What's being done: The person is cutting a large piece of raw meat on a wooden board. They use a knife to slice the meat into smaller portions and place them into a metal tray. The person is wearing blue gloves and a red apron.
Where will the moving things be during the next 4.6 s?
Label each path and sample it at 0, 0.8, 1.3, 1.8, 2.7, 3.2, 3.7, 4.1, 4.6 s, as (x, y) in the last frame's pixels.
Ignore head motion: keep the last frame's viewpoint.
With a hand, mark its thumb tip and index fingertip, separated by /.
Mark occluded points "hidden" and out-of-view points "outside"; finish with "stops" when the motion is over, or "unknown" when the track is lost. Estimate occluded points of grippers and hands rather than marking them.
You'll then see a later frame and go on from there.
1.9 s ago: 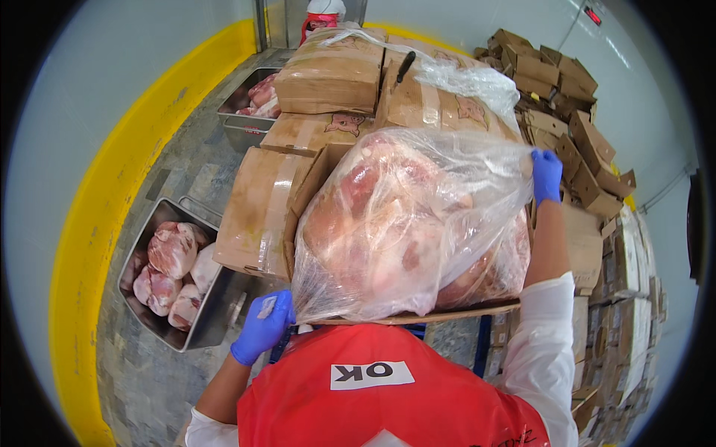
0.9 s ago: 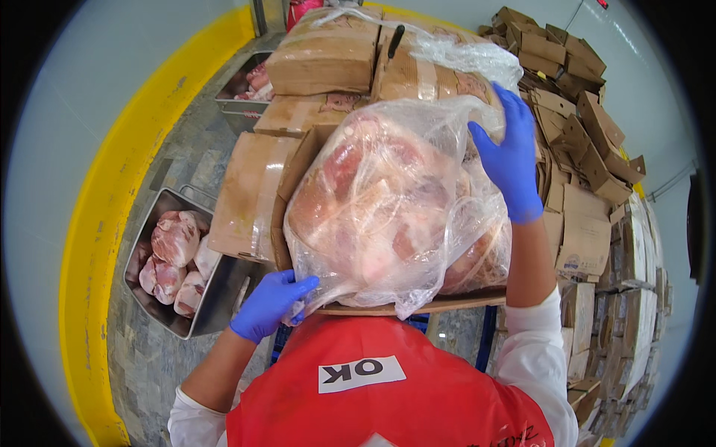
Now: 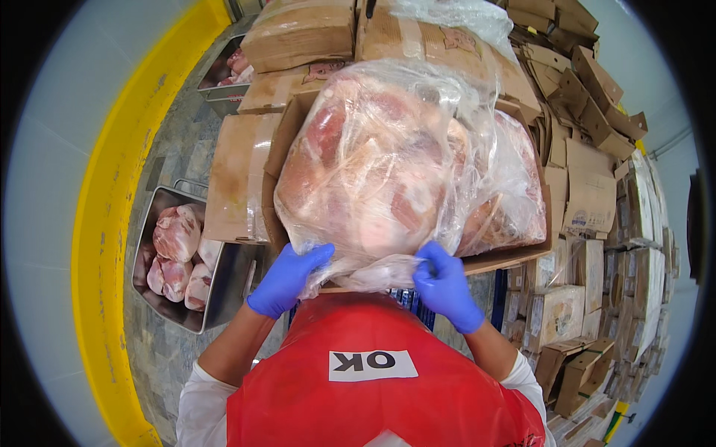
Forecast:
large raw pork leg: (367, 170) (336, 150) (330, 148) (333, 168) (340, 164) (337, 157) (345, 153) (345, 157) (372, 165)
clear plastic meat bag: (383, 184) (363, 79) (397, 164) (388, 184) (289, 276) (330, 230) (356, 231) (356, 215) (402, 61)
left hand: (327, 242)/(327, 251) (228, 64)/(221, 52) (337, 180)/(350, 164) (328, 247)/(332, 235) (266, 330)/(267, 309) (333, 267)/(336, 261) (334, 245)/(345, 223) (345, 256)/(339, 240) unknown
right hand: (419, 265)/(420, 263) outside (438, 192)/(450, 136) (439, 169)/(427, 142) (357, 273)/(351, 225) (394, 208)/(410, 185) (365, 236)/(367, 207) (351, 281)/(346, 254) outside

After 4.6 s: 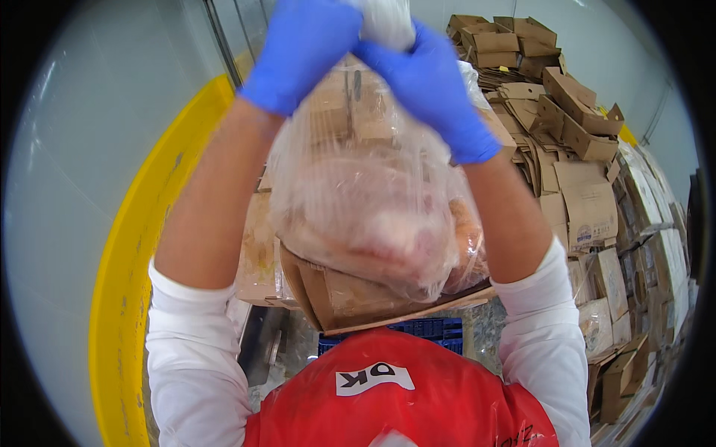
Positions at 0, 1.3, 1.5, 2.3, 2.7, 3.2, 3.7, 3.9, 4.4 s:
large raw pork leg: (367, 223) (367, 233) (375, 229) (368, 258) stops
clear plastic meat bag: (367, 145) (283, 296) (296, 286) (312, 288) (312, 298) (316, 261) (344, 267) (357, 275) (330, 255)
left hand: (354, 0)/(348, 5) (243, 298)/(237, 277) (293, 262)/(288, 230) (244, 253)/(249, 246) (263, 258)/(259, 227) (272, 205)/(275, 193) (256, 245)/(264, 218) (301, 234)/(317, 200) (240, 195)/(246, 182)
right hand: (352, 57)/(361, 35) (399, 269)/(387, 234) (358, 305)/(351, 276) (406, 318)/(401, 312) (400, 351)/(394, 333) (400, 263)/(410, 268) (469, 264)/(489, 240) (377, 254)/(393, 220) (459, 246)/(465, 244)

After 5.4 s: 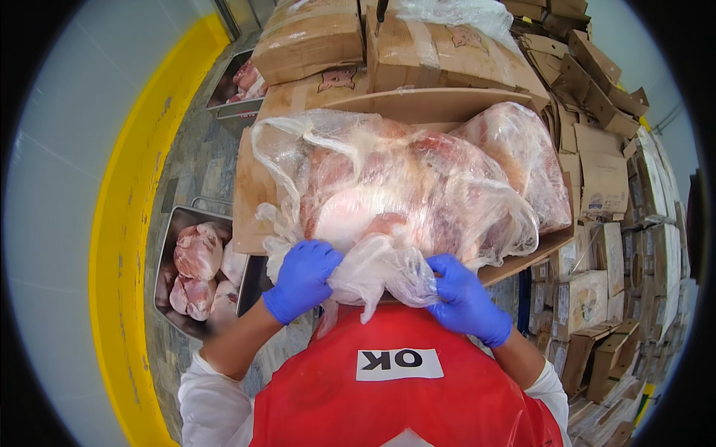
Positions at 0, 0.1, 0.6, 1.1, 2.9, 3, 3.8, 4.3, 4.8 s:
large raw pork leg: (397, 196) (397, 196) (391, 184) (400, 190) (401, 151) stops
clear plastic meat bag: (375, 240) (375, 238) (429, 54) (318, 203) (299, 138) (326, 190) (348, 228) (340, 228) (299, 236)
left hand: (328, 280)/(338, 262) (334, 277)/(342, 258) (380, 39)/(391, 21) (259, 219)/(255, 181) (178, 65)/(178, 36) (259, 185)/(256, 128) (325, 237)/(340, 208) (316, 253)/(325, 221) (277, 251)/(264, 203)
right hand: (423, 291)/(415, 275) (416, 290)/(407, 274) (500, 48)/(490, 46) (448, 224)/(435, 196) (440, 236)/(451, 224) (441, 265)/(457, 254) (482, 176)/(492, 180) (458, 152)/(465, 112) (384, 40)/(384, 36)

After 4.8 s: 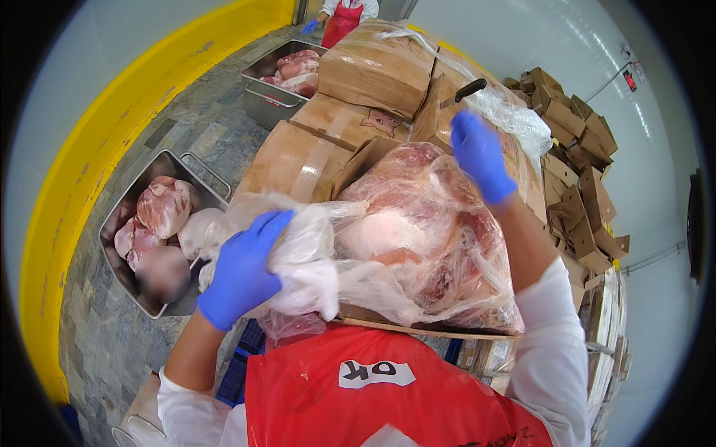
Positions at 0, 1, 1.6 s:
clear plastic meat bag: (308, 263) (332, 256) (375, 241)
left hand: (277, 266)/(289, 217) (287, 250)/(305, 233) (369, 229)/(393, 189)
right hand: (459, 127)/(460, 123) (442, 168)/(438, 156) (419, 219)/(424, 210)

